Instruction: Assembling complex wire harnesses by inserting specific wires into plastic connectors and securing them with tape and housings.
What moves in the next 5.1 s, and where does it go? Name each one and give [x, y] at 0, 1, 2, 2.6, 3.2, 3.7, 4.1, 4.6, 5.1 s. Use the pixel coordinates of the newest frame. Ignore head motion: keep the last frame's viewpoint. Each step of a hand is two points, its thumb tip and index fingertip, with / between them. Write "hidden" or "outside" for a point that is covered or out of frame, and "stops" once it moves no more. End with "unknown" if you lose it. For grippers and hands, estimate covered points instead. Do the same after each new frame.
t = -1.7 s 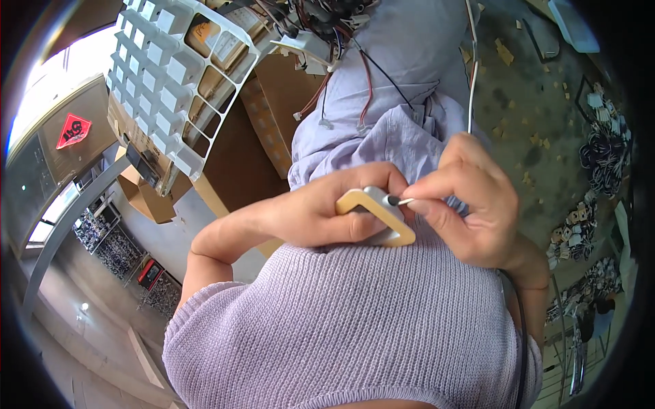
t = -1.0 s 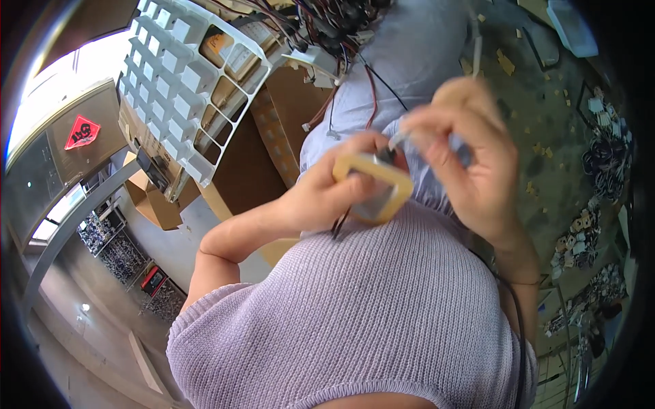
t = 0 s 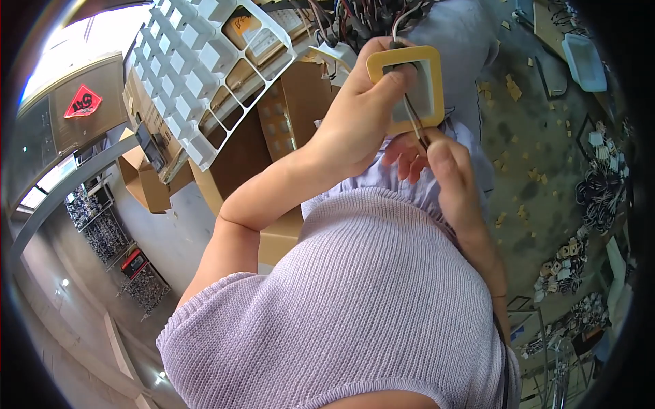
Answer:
white plastic housing with yellow rim: [408, 89] [341, 167] hidden hidden hidden hidden hidden hidden hidden
white and red wire harness: [396, 37] [452, 137] hidden hidden hidden hidden hidden hidden hidden
white plastic housing with yellow rim: [201, 153] [201, 153] [201, 153] [201, 153] [208, 138] [200, 150] [189, 176] [157, 204] [240, 108]
wire harness with black connectors: hidden hidden outside [529, 41] [314, 46] [223, 81] [223, 79] [225, 77] [277, 71]
left hand: [409, 72]/[416, 61] [334, 193]/[365, 167] [354, 94]/[262, 10] [344, 124]/[340, 122] [222, 128]/[209, 146] [197, 153]/[203, 146] [179, 188]/[181, 173] [154, 214]/[154, 194] [276, 113]/[243, 66]
right hand: [425, 145]/[400, 153] [552, 104]/[488, 64] outside [546, 61]/[583, 55] [239, 82]/[240, 78] [239, 67]/[238, 65] [237, 67]/[234, 63] [234, 68]/[233, 61] [311, 49]/[291, 38]

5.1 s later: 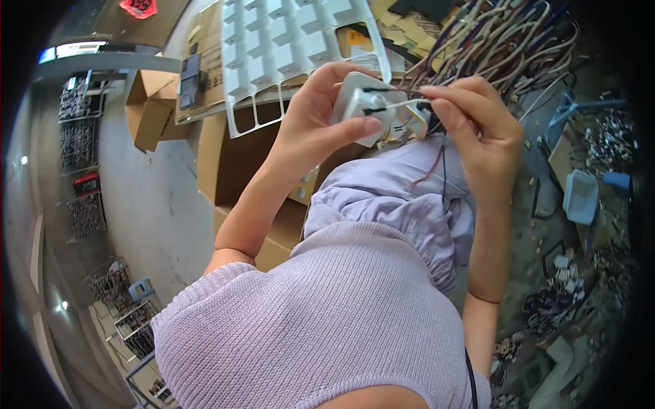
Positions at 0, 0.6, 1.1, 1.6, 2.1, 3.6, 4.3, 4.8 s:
white plastic housing with yellow rim: [362, 107] [408, 110] [407, 124] [411, 132] [417, 136] [450, 163] [483, 192] [503, 213]
wire harness with black connectors: [403, 102] [466, 127] [450, 141] [444, 155] [448, 151] [456, 172] [476, 177] [488, 177]
left hand: [378, 130]/[367, 76] [419, 145]/[410, 93] [415, 159]/[414, 107] [416, 161]/[419, 112] [416, 165]/[425, 117] [434, 173]/[442, 157] [468, 175]/[468, 160] [473, 170]/[480, 163]
right hand: [436, 106]/[432, 90] [482, 138]/[485, 118] [469, 157]/[473, 139] [465, 167]/[465, 152] [465, 156]/[461, 146] [459, 176]/[464, 164] [482, 186]/[480, 185] [496, 188]/[494, 181]

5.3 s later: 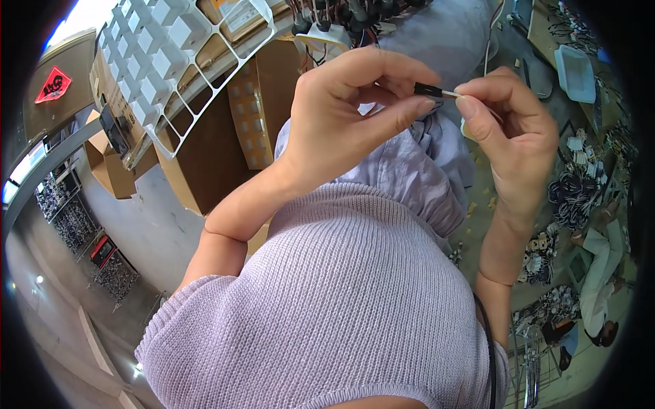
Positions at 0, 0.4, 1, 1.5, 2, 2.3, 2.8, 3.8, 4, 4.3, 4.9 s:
white plastic housing with yellow rim: [469, 129] [468, 128] [470, 81] [462, 75] [496, 118] [479, 76] [440, 79] [396, 60] [386, 57] [378, 61] [375, 63]
wire harness with black connectors: [448, 94] [453, 99] [431, 121] [427, 106] [442, 112] [415, 91] [409, 83] [364, 66] [308, 38] outside [317, 25]
left hand: [425, 108]/[430, 76] [427, 103]/[432, 75] [332, 36]/[482, 102] [402, 100]/[470, 100] [380, 98]/[463, 116] [419, 118]/[427, 92] [339, 82]/[340, 73] [339, 69]/[335, 64] [272, 48]/[264, 36] outside [253, 5]/outside
right hand: [463, 105]/[465, 96] [469, 109]/[471, 99] [453, 128]/[460, 121] [459, 118]/[460, 105] [490, 121]/[491, 107] [453, 100]/[458, 97] [190, 31]/[188, 17] outside outside outside outside

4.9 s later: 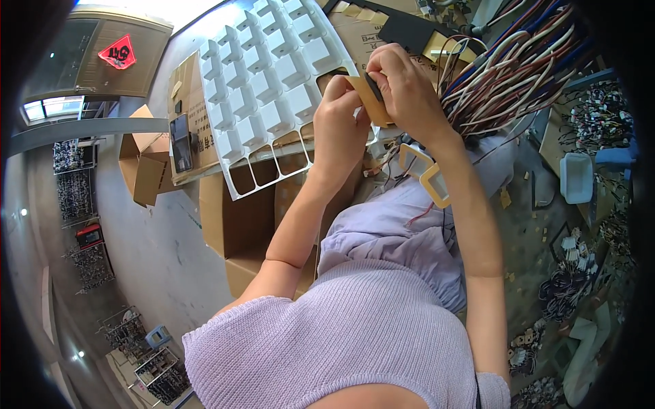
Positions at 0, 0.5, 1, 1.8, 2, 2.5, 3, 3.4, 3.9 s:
white plastic housing with yellow rim: [437, 185] [444, 183] [451, 197] [439, 187] [438, 188] [463, 182] [462, 218] [478, 213] [495, 206]
wire harness with black connectors: [407, 146] [395, 142] [421, 173] [432, 187] [432, 188] [435, 184] [432, 181] [427, 175] [443, 216]
black foam tape piece: [374, 90] [429, 157] [429, 189] [442, 202] [444, 200] [440, 193] [454, 194] [449, 183] [435, 215]
yellow backing paper: [368, 102] [378, 120] [370, 124] stops
left hand: [367, 109]/[372, 97] [378, 143]/[372, 141] [422, 183]/[412, 182] [432, 198]/[423, 192] [431, 197]/[423, 193] [428, 189]/[426, 182] [446, 213]/[450, 178] [433, 195]/[445, 171] [411, 174]/[434, 162]
right hand: [377, 71]/[379, 66] [431, 135]/[431, 128] [437, 171]/[440, 169] [450, 184]/[451, 181] [451, 181]/[452, 178] [451, 178]/[467, 142] [454, 196]/[463, 174] [449, 194]/[462, 173] [445, 220]/[443, 210]

